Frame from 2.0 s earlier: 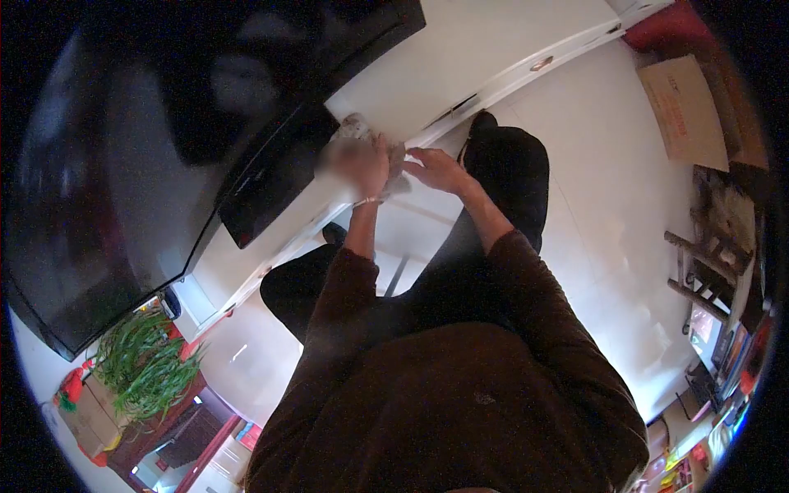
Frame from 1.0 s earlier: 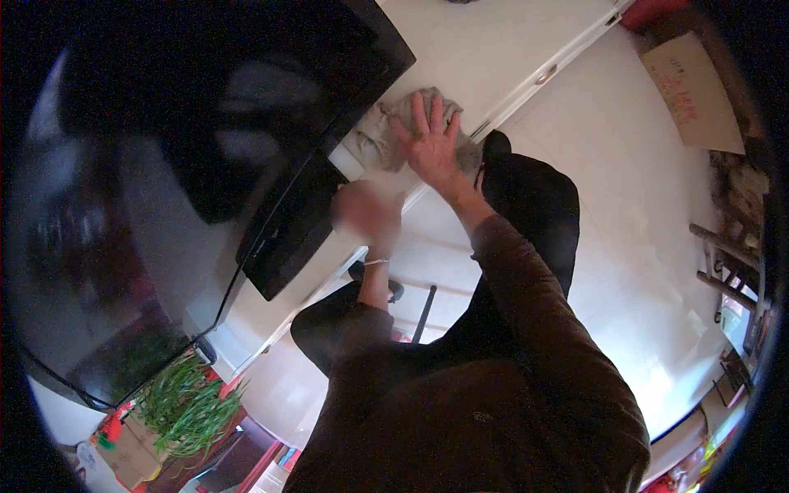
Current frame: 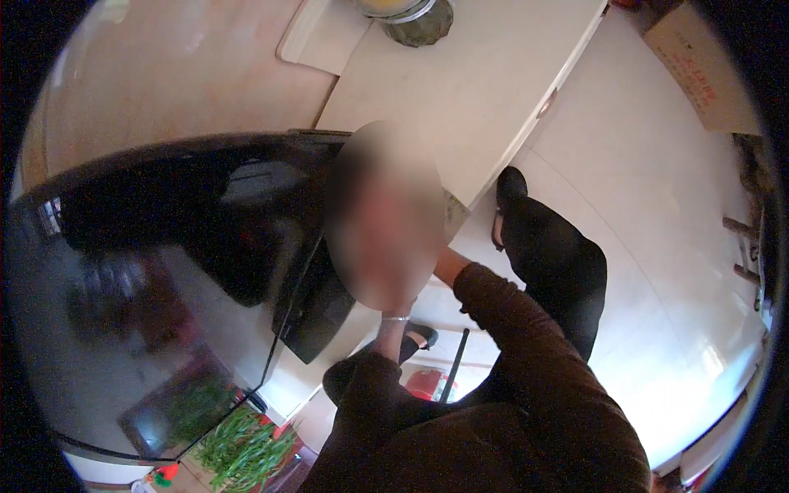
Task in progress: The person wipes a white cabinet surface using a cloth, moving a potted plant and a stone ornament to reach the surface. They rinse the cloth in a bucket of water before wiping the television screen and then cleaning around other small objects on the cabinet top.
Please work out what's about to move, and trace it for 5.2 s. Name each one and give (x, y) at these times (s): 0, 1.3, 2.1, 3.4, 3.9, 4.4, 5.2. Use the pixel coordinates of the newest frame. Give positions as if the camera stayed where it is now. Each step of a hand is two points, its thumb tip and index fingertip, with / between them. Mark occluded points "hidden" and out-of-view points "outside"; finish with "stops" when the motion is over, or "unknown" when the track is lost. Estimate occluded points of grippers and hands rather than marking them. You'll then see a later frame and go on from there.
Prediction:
grey cleaning cloth: (449, 210) hidden (387, 93) (540, 2) (493, 45) (410, 78) (501, 114)
left hand: (408, 256)/(366, 241) (415, 256)/(378, 242) (414, 247)/(377, 232) (412, 242)/(368, 228) (407, 243)/(365, 231) (418, 260)/(375, 245) (427, 243)/(391, 228)

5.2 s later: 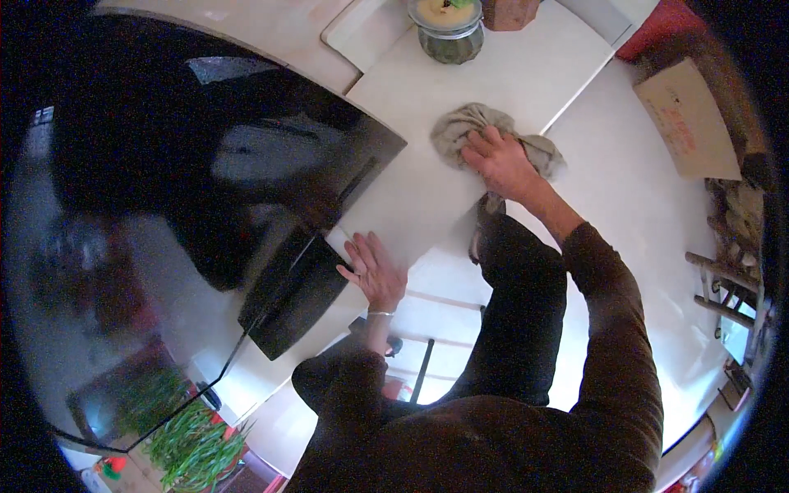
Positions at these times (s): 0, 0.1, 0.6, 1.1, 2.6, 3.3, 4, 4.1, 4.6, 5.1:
grey cleaning cloth: (491, 142) (499, 151) (418, 96) (524, 85) (522, 115) (398, 242) (310, 286) (319, 276) (358, 225) (345, 228)
left hand: (402, 253)/(369, 235) (401, 252)/(368, 233) (393, 255)/(359, 236) (391, 258)/(358, 240) (410, 239)/(379, 221) (375, 249)/(372, 230) (330, 272)/(306, 268) (337, 266)/(313, 261) (372, 188)/(339, 189) (375, 225)/(339, 220)
right hand: (481, 165)/(471, 153) (490, 173)/(480, 162) (395, 114)/(386, 96) (510, 88)/(496, 73) (509, 122)/(502, 104) (409, 258)/(390, 242) (526, 299)/(520, 276) (526, 296)/(521, 274) (495, 295)/(487, 277) (494, 282)/(487, 263)

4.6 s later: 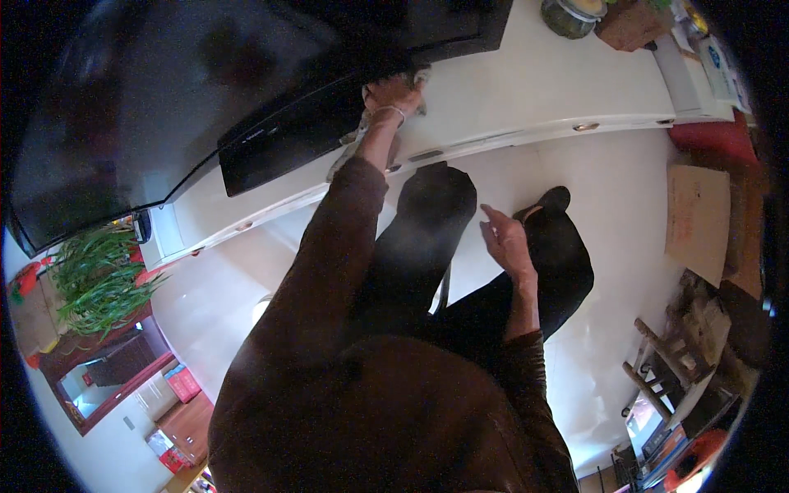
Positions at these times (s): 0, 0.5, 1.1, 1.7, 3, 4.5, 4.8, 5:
grey cleaning cloth: (388, 108) (379, 101) (368, 129) (349, 94) (430, 30) (540, 77) (540, 84) (549, 79)
glass jar with green leafy plant: (572, 12) (572, 12) (572, 12) (572, 12) (572, 12) outside (563, 14) (541, 29)
left hand: (422, 84)/(390, 71) (407, 113)/(376, 94) (384, 88)/(362, 74) (364, 100)/(334, 75) (454, 25)/(425, 9) (553, 17)/outside (540, 31)/outside (512, 46)/(496, 15)
right hand: (484, 223)/(484, 205) (488, 213)/(490, 194) (504, 227)/(505, 212) (596, 248)/(597, 240) (585, 184)/(585, 173) (550, 84)/(554, 61) (560, 89)/(562, 66) (565, 89)/(570, 66)

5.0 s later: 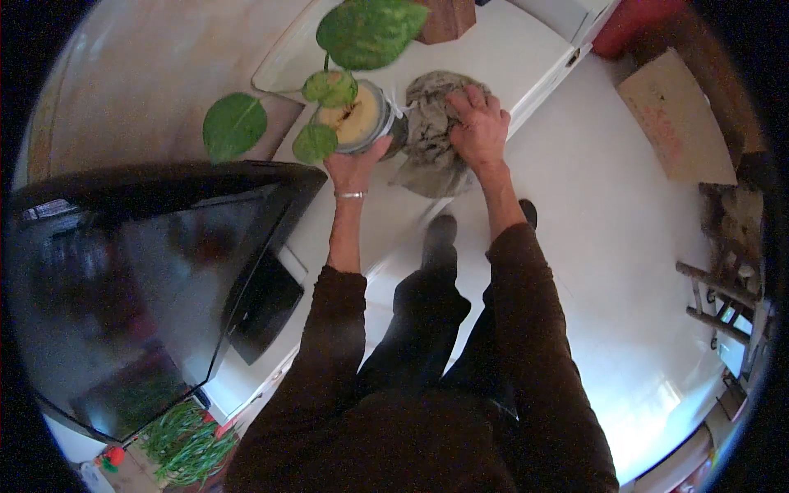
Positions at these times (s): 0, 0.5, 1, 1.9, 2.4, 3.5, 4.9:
grey cleaning cloth: (438, 129) (421, 157) (418, 152) (397, 166) (410, 173) (433, 192) (391, 161)
glass jar with green leafy plant: (362, 121) (357, 159) (352, 150) (353, 144) (371, 137) (374, 146) (340, 162)
left hand: (377, 131)/(347, 107) (389, 173)/(360, 150) (392, 176)/(362, 146) (380, 165)/(360, 137) (391, 164)/(373, 135) (394, 177)/(361, 129) (317, 173)/(308, 152)
right hand: (461, 126)/(449, 98) (423, 177)/(422, 145) (427, 176)/(421, 143) (384, 153)/(390, 112) (395, 136)/(414, 104) (419, 168)/(435, 134) (388, 171)/(392, 148)

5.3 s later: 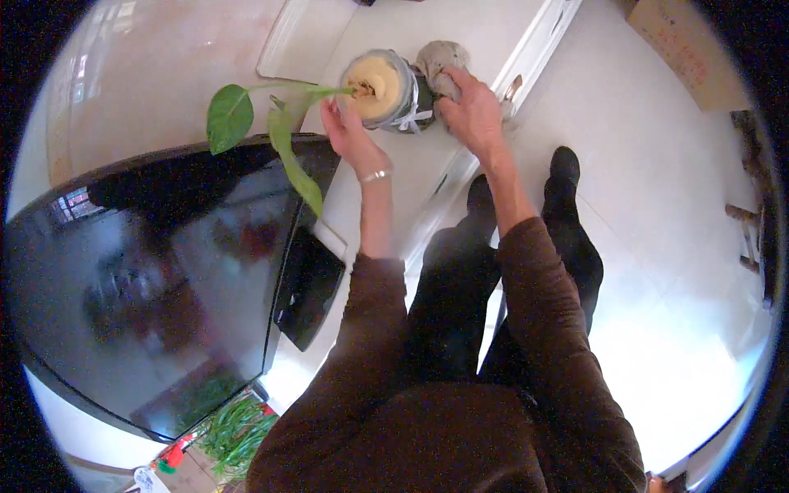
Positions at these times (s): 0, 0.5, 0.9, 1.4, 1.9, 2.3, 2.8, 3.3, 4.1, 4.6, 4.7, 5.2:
grey cleaning cloth: (446, 71) (434, 64) (449, 85) (433, 87) (426, 70) (432, 87) (429, 60) (366, 48) (456, 4) (425, 7) (365, 50) (390, 37)
glass jar with green leafy plant: (387, 91) (370, 82) (366, 97) (377, 94) (374, 88) (377, 106) (399, 107) (419, 136) (424, 144) (429, 139) (425, 146) hidden
left hand: (355, 107)/(331, 93) (362, 87)/(327, 79) (318, 107)/(326, 86) (328, 123)/(327, 100) (380, 99)/(325, 84) (369, 119)/(318, 109) (405, 150)/(370, 120) (434, 162)/(405, 140) (442, 160)/(421, 137) (448, 157)/(432, 136) (455, 170)/(432, 145) unknown
right hand: (447, 100)/(443, 68) (433, 97)/(424, 57) (429, 76)/(419, 42) (437, 84)/(427, 58) (430, 66)/(412, 39) (441, 73)/(416, 60) (445, 55)/(417, 35) (356, 48)/(315, 47) (476, 12)/outside (435, 20)/(388, 7) (361, 59)/(329, 58) (355, 35)/(344, 28)

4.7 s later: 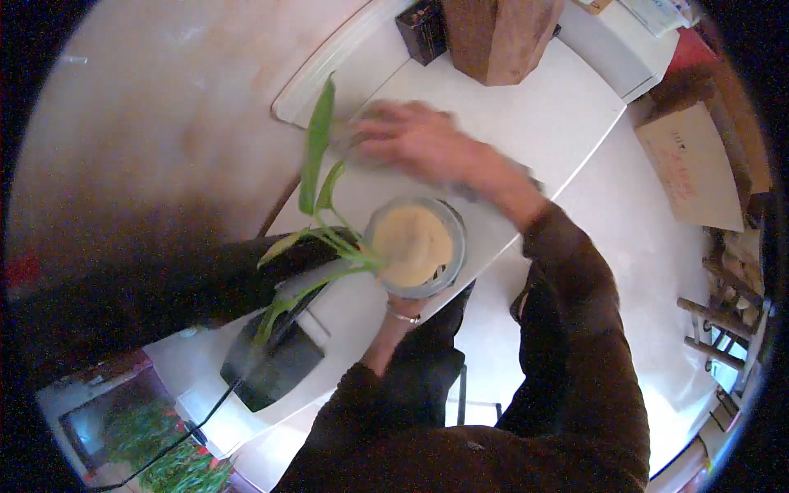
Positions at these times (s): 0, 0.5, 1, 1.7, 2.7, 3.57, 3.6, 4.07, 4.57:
grey cleaning cloth: (407, 150) (424, 132) (434, 125) (507, 138) (499, 163) (569, 89) (566, 84) (582, 74) (586, 105)
glass jar with green leafy plant: (415, 246) hidden hidden hidden hidden (349, 132) (340, 133) (351, 131) (348, 125)
right hand: (399, 157)/(370, 144) (391, 116)/(385, 103) (402, 107)/(394, 88) (499, 132)/(489, 103) (472, 189)/(467, 166) (565, 98)/(569, 85) (567, 95)/(570, 82) (576, 76)/(581, 66) (575, 117)/(585, 104)

